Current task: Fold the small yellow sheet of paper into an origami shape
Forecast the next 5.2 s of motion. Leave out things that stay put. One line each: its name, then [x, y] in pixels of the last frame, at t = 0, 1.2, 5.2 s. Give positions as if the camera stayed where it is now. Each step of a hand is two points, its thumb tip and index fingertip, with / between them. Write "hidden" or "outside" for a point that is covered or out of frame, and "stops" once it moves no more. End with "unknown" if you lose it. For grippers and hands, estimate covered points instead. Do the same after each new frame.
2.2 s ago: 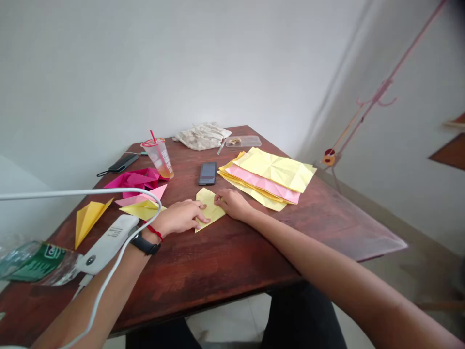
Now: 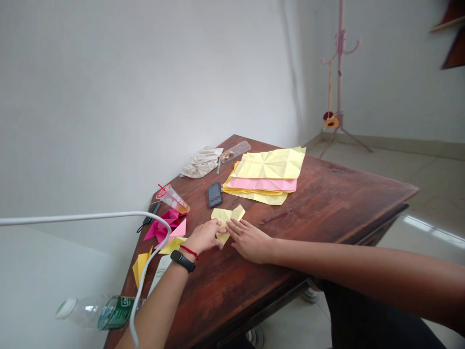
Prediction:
small folded yellow paper: [226, 221] [227, 221] [224, 231]
left hand: [223, 250]/[226, 237] [221, 244]/[226, 231] [243, 240]/[241, 225]
right hand: [230, 245]/[223, 231] [232, 251]/[222, 240] [255, 237]/[248, 233]

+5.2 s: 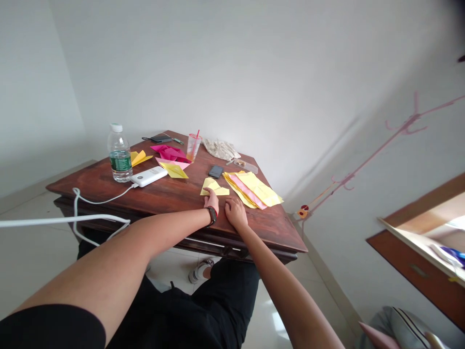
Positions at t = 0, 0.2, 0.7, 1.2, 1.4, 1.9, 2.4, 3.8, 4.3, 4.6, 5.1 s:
left hand: [220, 201]/[225, 194] [215, 200]/[215, 199] [211, 193]/[211, 195] [205, 191]/[213, 192] [204, 194]/[212, 195] [206, 200]/[212, 201] [206, 198]/[211, 200] [203, 192]/[212, 190] [196, 193]/[209, 197] [196, 194]/[210, 198] [205, 194]/[211, 194]
right hand: [228, 205]/[225, 201] [224, 205]/[220, 199] [213, 193]/[210, 192] [217, 190]/[215, 190] [221, 189]/[217, 188] [221, 192]/[216, 191] [218, 196]/[215, 196] stops

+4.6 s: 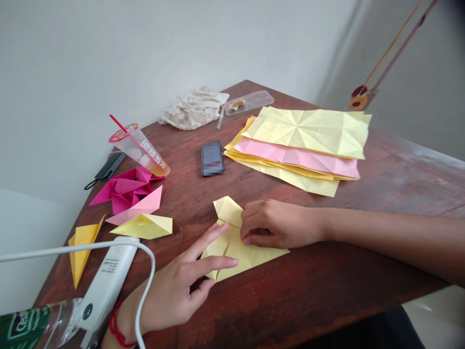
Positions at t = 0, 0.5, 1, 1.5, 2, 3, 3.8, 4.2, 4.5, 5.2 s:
small folded yellow paper: [235, 244] [233, 239] [228, 242] [223, 246] [221, 236] [233, 244] [237, 249] [229, 246] [234, 250] [254, 275]
left hand: [203, 275]/[237, 265] [222, 268]/[234, 257] [220, 257]/[225, 265] [214, 245]/[211, 260] [252, 292]/[243, 237] [250, 294]/[241, 246] [251, 295]/[255, 254] [252, 307]/[255, 253] [269, 343]/[280, 285] [227, 238]/[232, 222]
right hand: [245, 244]/[248, 248] [248, 256]/[249, 249] [247, 271]/[258, 261] [243, 251]/[229, 248] [242, 250]/[244, 252] [278, 254]/[284, 256] [255, 214]/[252, 212] [243, 214]/[235, 197] [238, 217]/[238, 217] [228, 223]/[235, 230]

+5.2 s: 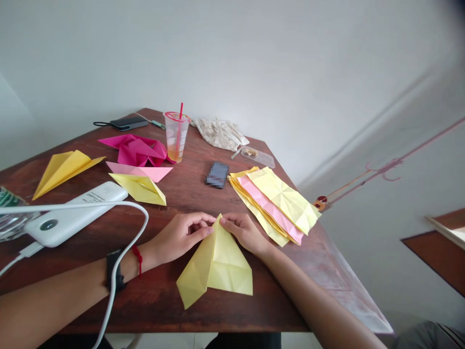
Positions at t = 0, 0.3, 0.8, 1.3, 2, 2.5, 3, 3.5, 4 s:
small folded yellow paper: [217, 264] [219, 239] [227, 246] [226, 251] [226, 256] [223, 259] [230, 266] [231, 269] [234, 278]
left hand: [214, 229]/[218, 223] [215, 214]/[215, 209] [231, 224]/[224, 214] [230, 227]/[224, 208] [225, 226]/[226, 221] [226, 216]/[230, 221] [229, 227]/[226, 234] [226, 225]/[225, 229] [227, 233]/[224, 235]
right hand: [219, 220]/[215, 230] [224, 204]/[218, 205] [230, 209]/[226, 207] [230, 212]/[225, 211] [231, 218]/[230, 221] [230, 219]/[230, 220] [228, 222]/[231, 223] [229, 224]/[230, 224] [225, 229]/[227, 229]

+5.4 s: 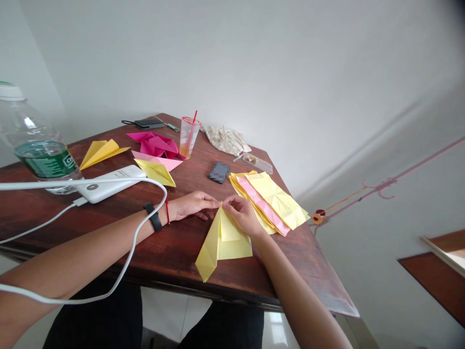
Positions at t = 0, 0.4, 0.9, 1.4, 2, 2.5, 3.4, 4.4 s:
left hand: [223, 206]/[222, 210] [224, 206]/[221, 212] [223, 207]/[222, 212] [223, 205]/[219, 213] [227, 205]/[221, 213] [225, 202]/[221, 207] [225, 203]/[217, 199] [227, 211]/[220, 204]

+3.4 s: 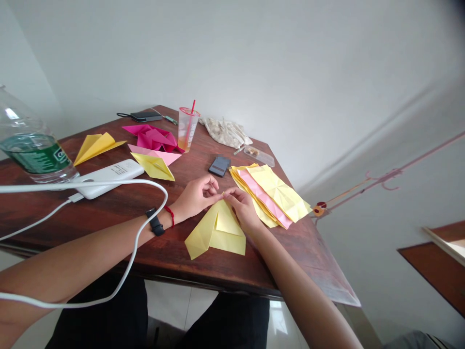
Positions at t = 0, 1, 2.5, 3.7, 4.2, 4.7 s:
small folded yellow paper: [217, 232] [222, 231] [231, 224] [232, 224] [240, 213] [230, 201]
left hand: [226, 197]/[217, 192] [228, 205]/[221, 198] [233, 217]/[226, 214] [231, 209]/[214, 214] [228, 206]/[208, 211] [215, 183]/[207, 192]
right hand: [223, 195]/[225, 198] [227, 192]/[226, 197] [243, 186]/[245, 201] [241, 187]/[244, 201] [254, 180]/[256, 195] [251, 180]/[251, 192]

